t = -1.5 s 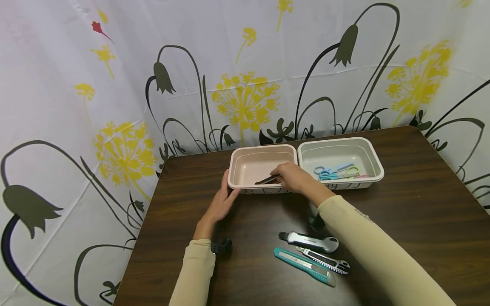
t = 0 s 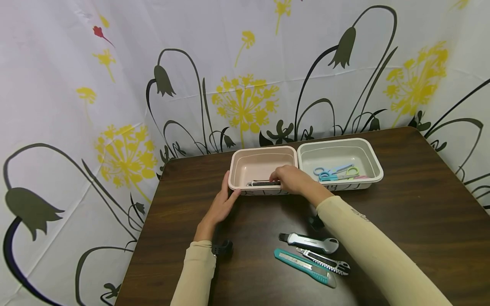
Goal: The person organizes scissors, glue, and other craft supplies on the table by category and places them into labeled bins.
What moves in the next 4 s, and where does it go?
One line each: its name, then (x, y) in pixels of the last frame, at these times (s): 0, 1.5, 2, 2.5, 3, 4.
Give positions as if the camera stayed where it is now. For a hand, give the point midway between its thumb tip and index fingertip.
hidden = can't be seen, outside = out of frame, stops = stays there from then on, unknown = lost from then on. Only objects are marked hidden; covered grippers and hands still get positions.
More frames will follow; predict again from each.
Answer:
white and black utility knife: (309, 242) (309, 242) (309, 242) (308, 245) (310, 245) (297, 188)
right hand: (266, 181) (308, 236) (307, 243) (308, 245) (309, 244) (297, 188)

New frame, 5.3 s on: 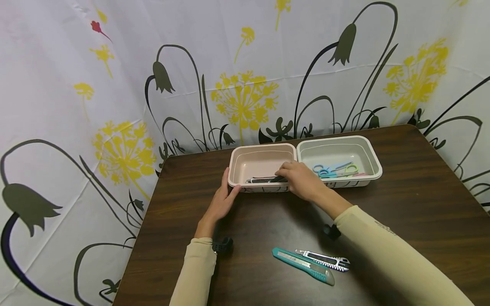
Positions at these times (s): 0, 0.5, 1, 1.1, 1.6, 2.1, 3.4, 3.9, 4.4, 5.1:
teal utility knife: (304, 265) (304, 265) (304, 265) (304, 265) (304, 265) (304, 265) (301, 269) (301, 272) (297, 259) (293, 186)
silver utility knife with ribbed black grip: (324, 259) (324, 259) (324, 259) (324, 259) (324, 259) (324, 259) (316, 250) (327, 258) stops
right hand: (272, 175) (269, 182) (269, 181) (270, 182) (272, 190) (287, 237) (290, 269) (291, 269) (288, 256) (285, 186)

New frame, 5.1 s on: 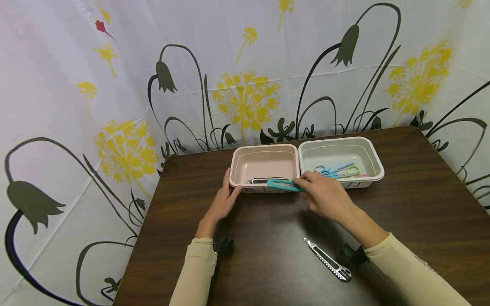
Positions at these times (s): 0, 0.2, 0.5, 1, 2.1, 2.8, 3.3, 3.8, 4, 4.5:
teal utility knife: (294, 186) (290, 180) (287, 178) (276, 180) (266, 176) stops
right hand: (286, 186) (283, 179) (278, 177) (267, 179) (267, 177) (287, 199) (303, 235) (307, 255) (307, 258) (308, 261)

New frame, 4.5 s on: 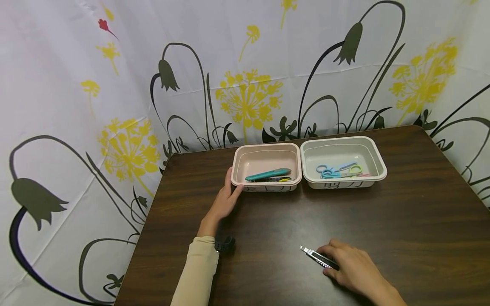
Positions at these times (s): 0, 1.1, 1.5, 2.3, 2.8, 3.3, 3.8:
silver utility knife with ribbed black grip: (327, 263) (318, 223) (302, 203) (287, 179) hidden hidden hidden
right hand: (309, 260) (303, 221) (288, 201) (277, 178) (270, 182) (265, 182) (266, 180)

